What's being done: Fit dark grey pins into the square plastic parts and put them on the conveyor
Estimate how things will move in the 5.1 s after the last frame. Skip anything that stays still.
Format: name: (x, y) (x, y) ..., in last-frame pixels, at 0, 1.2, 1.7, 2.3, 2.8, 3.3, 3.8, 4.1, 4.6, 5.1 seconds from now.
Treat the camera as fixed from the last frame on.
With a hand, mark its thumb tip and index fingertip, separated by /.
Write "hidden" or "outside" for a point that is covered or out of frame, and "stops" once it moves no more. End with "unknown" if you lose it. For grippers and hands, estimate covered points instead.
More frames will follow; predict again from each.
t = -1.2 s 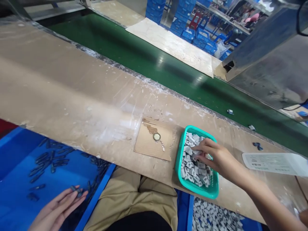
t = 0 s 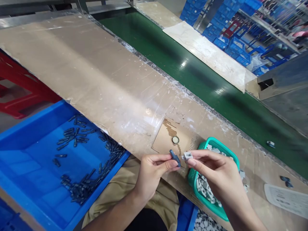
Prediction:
light grey square plastic part: (188, 156) (292, 154) stops
dark grey pin: (175, 158) (289, 151) stops
light grey square plastic part: hidden hidden (223, 159) (182, 141) (177, 140) (186, 170) (183, 167) (228, 116) (285, 147) (285, 147)
dark grey pin: hidden hidden hidden hidden (111, 173) (165, 167) (177, 160) (223, 116) (283, 148) (283, 148)
right hand: (188, 161)/(187, 154) (212, 168)/(203, 161) (220, 162)/(213, 154) (184, 146)/(179, 138) (182, 145)/(179, 138) (185, 180)/(194, 170) (181, 176)/(187, 164) (222, 119)/(228, 116) (214, 158)/(212, 156) (211, 159)/(205, 153)

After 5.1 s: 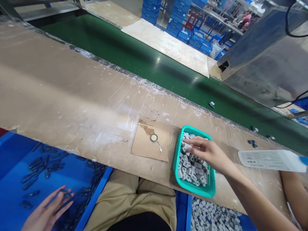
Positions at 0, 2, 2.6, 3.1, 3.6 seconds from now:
light grey square plastic part: (186, 146) (204, 113) stops
light grey square plastic part: hidden hidden hidden (174, 147) (135, 144)
dark grey pin: hidden hidden hidden (86, 202) (118, 181)
right hand: (186, 149)/(181, 144) (209, 103)/(210, 102) (188, 148)/(184, 151) (183, 148)/(184, 143) (152, 141)/(150, 138)

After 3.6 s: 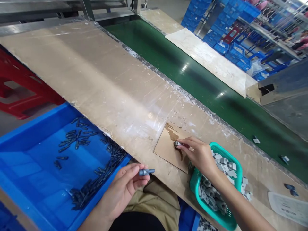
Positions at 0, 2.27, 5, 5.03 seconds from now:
light grey square plastic part: (178, 144) (297, 159) stops
dark grey pin: (146, 172) (293, 157) stops
light grey square plastic part: hidden (203, 154) (272, 141) (272, 141)
left hand: (142, 168)/(143, 167) (96, 181)/(95, 182) unknown
right hand: (180, 145)/(177, 142) (204, 156)/(200, 153) (205, 151)/(202, 145) (200, 150)/(198, 145)

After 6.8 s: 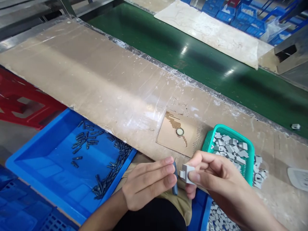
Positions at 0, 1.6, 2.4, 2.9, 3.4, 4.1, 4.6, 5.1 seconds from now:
light grey square plastic part: (188, 174) (272, 106) stops
dark grey pin: (175, 178) (270, 109) stops
light grey square plastic part: hidden hidden (181, 126) (179, 139) (186, 162) (253, 99) (305, 129) (305, 129)
dark grey pin: hidden hidden (111, 162) (146, 164) (174, 162) (250, 97) (302, 125) (302, 125)
right hand: (188, 176)/(189, 175) (211, 144)/(210, 142) (184, 131)/(177, 125) (184, 139)/(184, 127) (188, 161)/(190, 150) (254, 91)/(255, 94) (216, 144)/(217, 143) (212, 136)/(209, 131)

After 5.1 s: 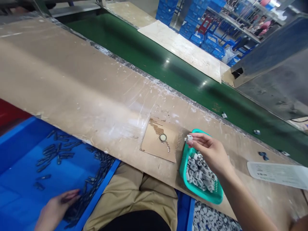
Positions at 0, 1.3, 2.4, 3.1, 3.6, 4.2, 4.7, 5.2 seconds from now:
light grey square plastic part: (189, 139) (154, 166) (160, 165) (180, 125) (237, 120) stops
dark grey pin: hidden (144, 168) (150, 162) (175, 124) (234, 121) stops
light grey square plastic part: hidden hidden hidden hidden hidden (201, 142) (165, 136) (162, 143)
dark grey pin: hidden hidden hidden hidden hidden (79, 187) (97, 180) (135, 161)
left hand: (80, 195)/(79, 193) (154, 165)/(150, 154) (146, 180)/(154, 175) (135, 160)/(140, 150) unknown
right hand: (189, 141)/(188, 136) (160, 171)/(159, 162) (162, 170)/(163, 165) (183, 125)/(183, 123) (208, 130)/(208, 128) (201, 140)/(198, 138) (167, 138)/(165, 136) (165, 147)/(163, 139)

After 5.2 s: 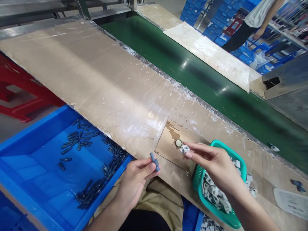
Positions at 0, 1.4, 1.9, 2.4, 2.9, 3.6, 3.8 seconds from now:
light grey square plastic part: (185, 150) (289, 142) stops
dark grey pin: (154, 162) (284, 142) stops
light grey square plastic part: hidden hidden (215, 151) (184, 142) (185, 151) (194, 188) (190, 190)
dark grey pin: hidden hidden hidden hidden (121, 174) (171, 180) (174, 176)
right hand: (186, 153)/(183, 144) (222, 149)/(219, 146) (217, 154)/(213, 154) (187, 144)/(184, 140) (186, 154)/(183, 147) (192, 189)/(191, 181) (190, 189)/(188, 185)

